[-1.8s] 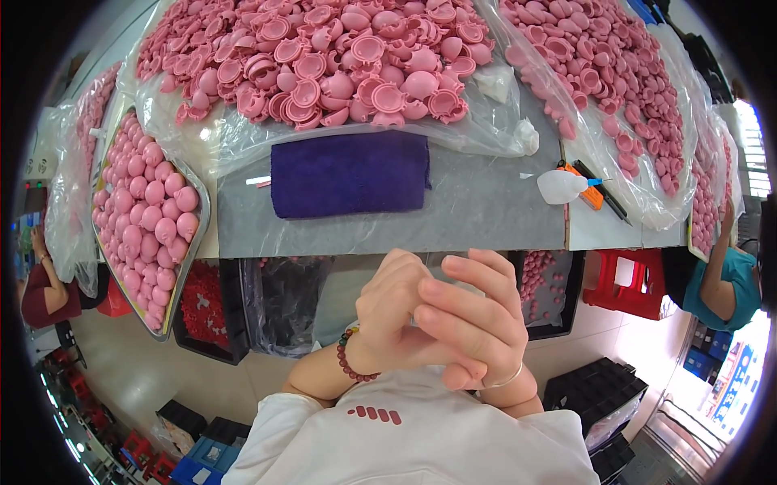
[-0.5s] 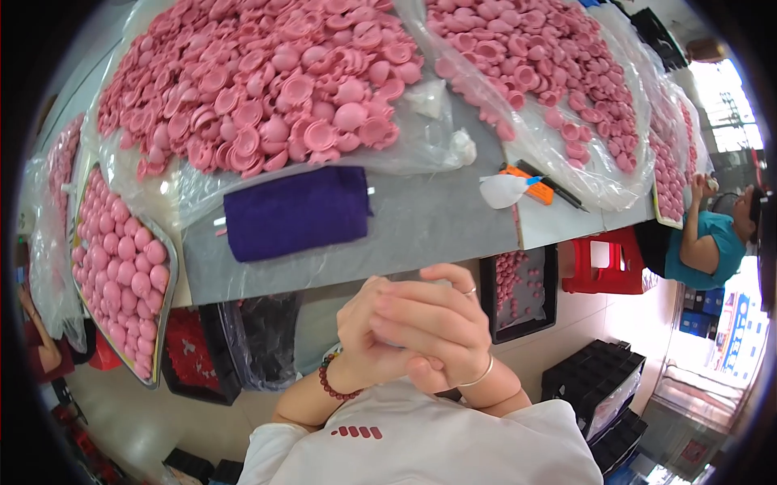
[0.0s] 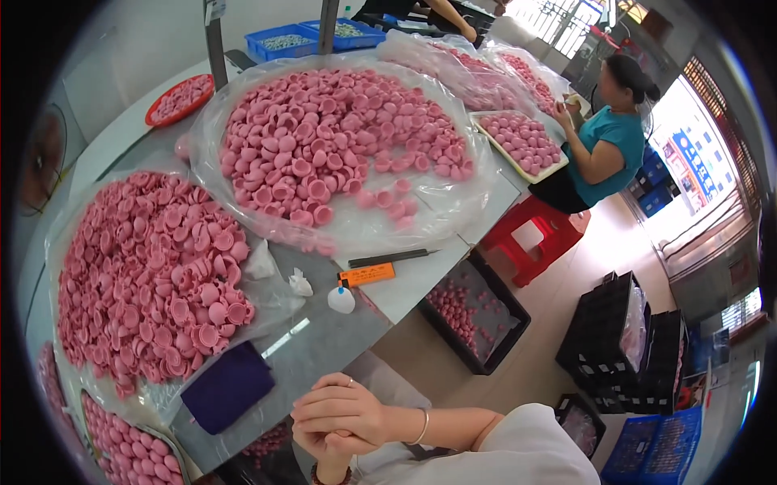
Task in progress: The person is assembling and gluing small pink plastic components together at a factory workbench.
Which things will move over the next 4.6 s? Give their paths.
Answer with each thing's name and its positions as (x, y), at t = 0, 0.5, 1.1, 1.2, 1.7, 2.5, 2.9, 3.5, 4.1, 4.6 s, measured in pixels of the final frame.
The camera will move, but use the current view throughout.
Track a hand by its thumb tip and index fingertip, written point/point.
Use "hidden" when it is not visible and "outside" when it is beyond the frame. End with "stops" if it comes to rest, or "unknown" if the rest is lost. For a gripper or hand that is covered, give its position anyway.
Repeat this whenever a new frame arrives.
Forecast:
left hand: (341, 428)/(334, 413) (313, 413)/(301, 397) (313, 403)/(299, 388) (313, 406)/(299, 388) (309, 406)/(294, 389) (319, 399)/(311, 391) (322, 399)/(315, 390) (328, 400)/(314, 389) (391, 376)/(363, 371) (412, 365)/(382, 363)
right hand: (329, 436)/(306, 424) (317, 418)/(300, 411) (309, 409)/(296, 403) (310, 409)/(295, 404) (308, 409)/(296, 403) (314, 408)/(301, 404) (316, 407)/(301, 403) (322, 410)/(305, 405) (387, 386)/(350, 370) (426, 370)/(380, 344)

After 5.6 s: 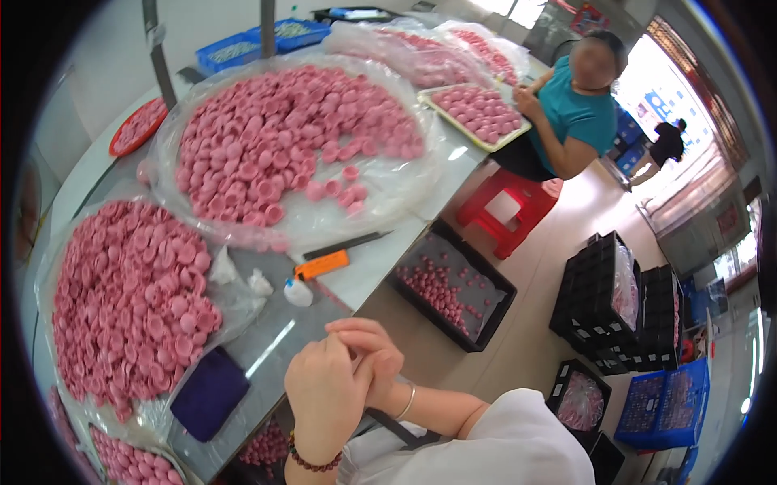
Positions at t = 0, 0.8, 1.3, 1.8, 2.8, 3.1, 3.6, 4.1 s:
left hand: (381, 355)/(348, 355) (320, 381)/(309, 380) (317, 380)/(305, 382) (328, 384)/(311, 384) (340, 433)/(301, 422) (361, 426)/(321, 417) (370, 415)/(346, 394) (356, 405)/(337, 394)
right hand: (387, 356)/(342, 334) (431, 247)/(420, 231) (422, 250)/(412, 233) (335, 351)/(312, 340) (312, 349)/(292, 342) (294, 347)/(271, 341) (286, 355)/(263, 351) (295, 356)/(268, 352)

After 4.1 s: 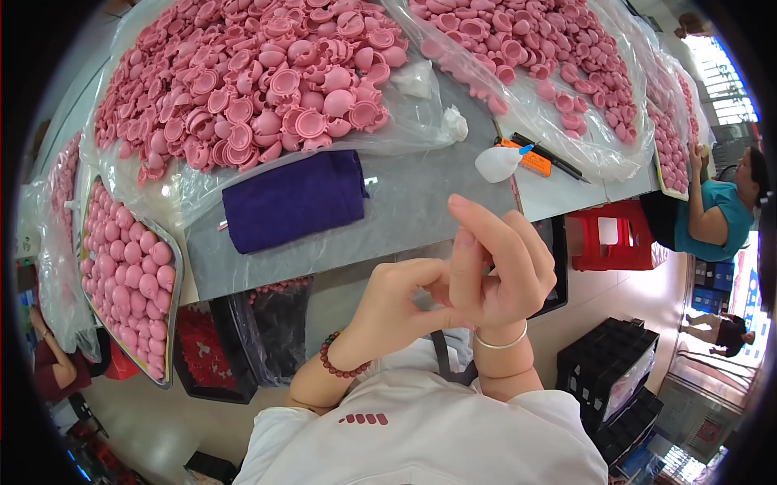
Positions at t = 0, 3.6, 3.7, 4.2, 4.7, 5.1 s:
black utility knife: (548, 155) (548, 155) (548, 155) (548, 155) (547, 155) (626, 207)
left hand: (470, 316)/(457, 291) (327, 324)/(343, 305) (335, 309)/(345, 300) (339, 312)/(345, 304) (343, 207)/(324, 175) (326, 142)/(315, 111)
right hand: (477, 227)/(464, 203) (445, 217)/(434, 205) (444, 218)/(432, 208) (503, 220)/(491, 214) (560, 170)/(560, 153) (614, 210)/(614, 197)

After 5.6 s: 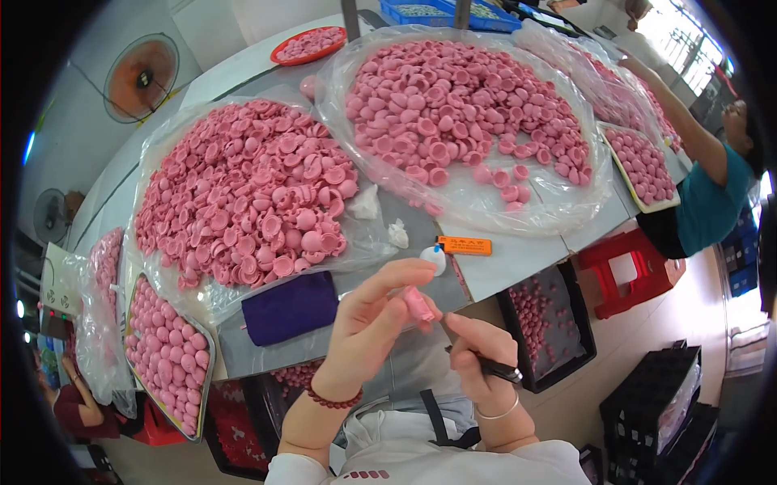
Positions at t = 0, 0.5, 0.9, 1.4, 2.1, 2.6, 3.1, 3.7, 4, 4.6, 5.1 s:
black utility knife: (489, 365) (571, 354) (573, 352) (570, 341) (580, 311) (569, 308) (580, 298) (587, 304) (587, 335) (581, 329) (576, 329)
pink plastic half-shell: (418, 304) (473, 302) (499, 307) (499, 314) (500, 302) (496, 305) (487, 302) (490, 300) (499, 297) (491, 295) (491, 293)
left hand: (407, 317)/(421, 269) (466, 316)/(478, 274) (498, 325)/(494, 277) (492, 331)/(501, 287) (496, 318)/(497, 273) (500, 326)/(494, 284) (494, 321)/(486, 284) (497, 319)/(492, 286) (503, 315)/(498, 281) (497, 312)/(490, 280) (497, 309)/(488, 278)
right hand: (457, 348)/(448, 320) (593, 369)/(567, 329) (585, 352)/(567, 337) (579, 331)/(561, 329) (587, 297)/(575, 306) (576, 294)/(568, 299) (589, 287)/(580, 292) (591, 295)/(590, 289) (587, 322)/(588, 312) (576, 316)/(576, 307) (569, 320)/(569, 310)

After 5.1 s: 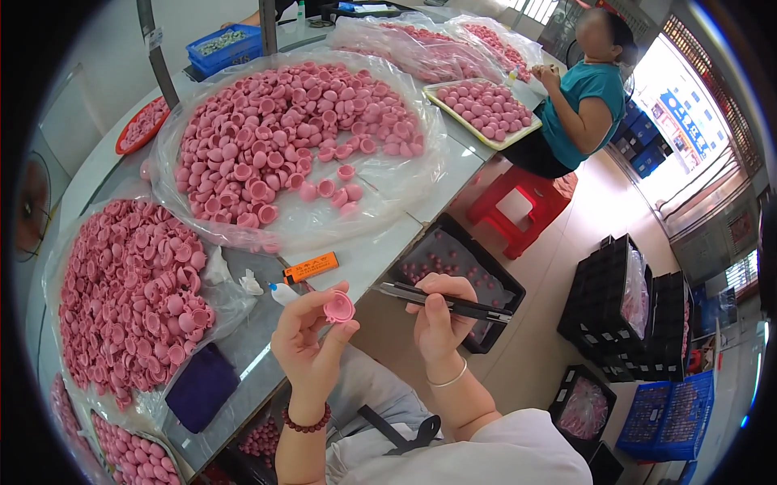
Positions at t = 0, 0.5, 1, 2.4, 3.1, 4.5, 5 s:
black utility knife: (444, 302) (444, 306) (442, 321) (432, 326) (422, 353) (486, 299) (371, 268)
pink plastic half-shell: (339, 307) (343, 320) (348, 334) (338, 325) (345, 317) (297, 355) (275, 389)
right hand: (432, 297)/(431, 287) (433, 299)/(429, 289) (459, 313)/(447, 306) (432, 320)/(427, 312) (408, 344)/(414, 331) (477, 288)/(468, 294) (388, 263)/(377, 247)

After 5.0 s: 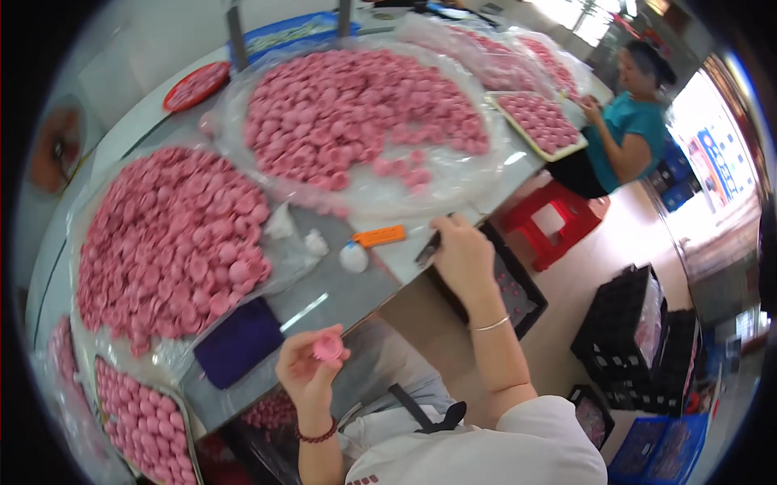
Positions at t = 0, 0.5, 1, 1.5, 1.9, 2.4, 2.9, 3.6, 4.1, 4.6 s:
black utility knife: (433, 244) (407, 232) stops
pink plastic half-shell: (328, 347) (285, 362) (309, 366) (314, 371) (318, 375) (331, 387) (335, 391) (338, 397) (335, 345) (334, 349)
left hand: (338, 362)/(317, 331) (301, 378)/(276, 351) (332, 383)/(301, 355) (329, 396)/(292, 343) (310, 405)/(293, 341) (331, 413)/(305, 354) (334, 412)/(311, 357) (338, 420)/(315, 362) (323, 396)/(298, 382) (323, 398)/(303, 390)
right hand: (446, 244)/(438, 228) (419, 234)/(419, 220) (408, 244)/(404, 238) (329, 402)/(307, 346) (328, 393)/(302, 363) (336, 413)/(320, 377) (342, 409)/(319, 382) (338, 421)/(331, 391) (332, 370)/(330, 328) (332, 373)/(328, 333)

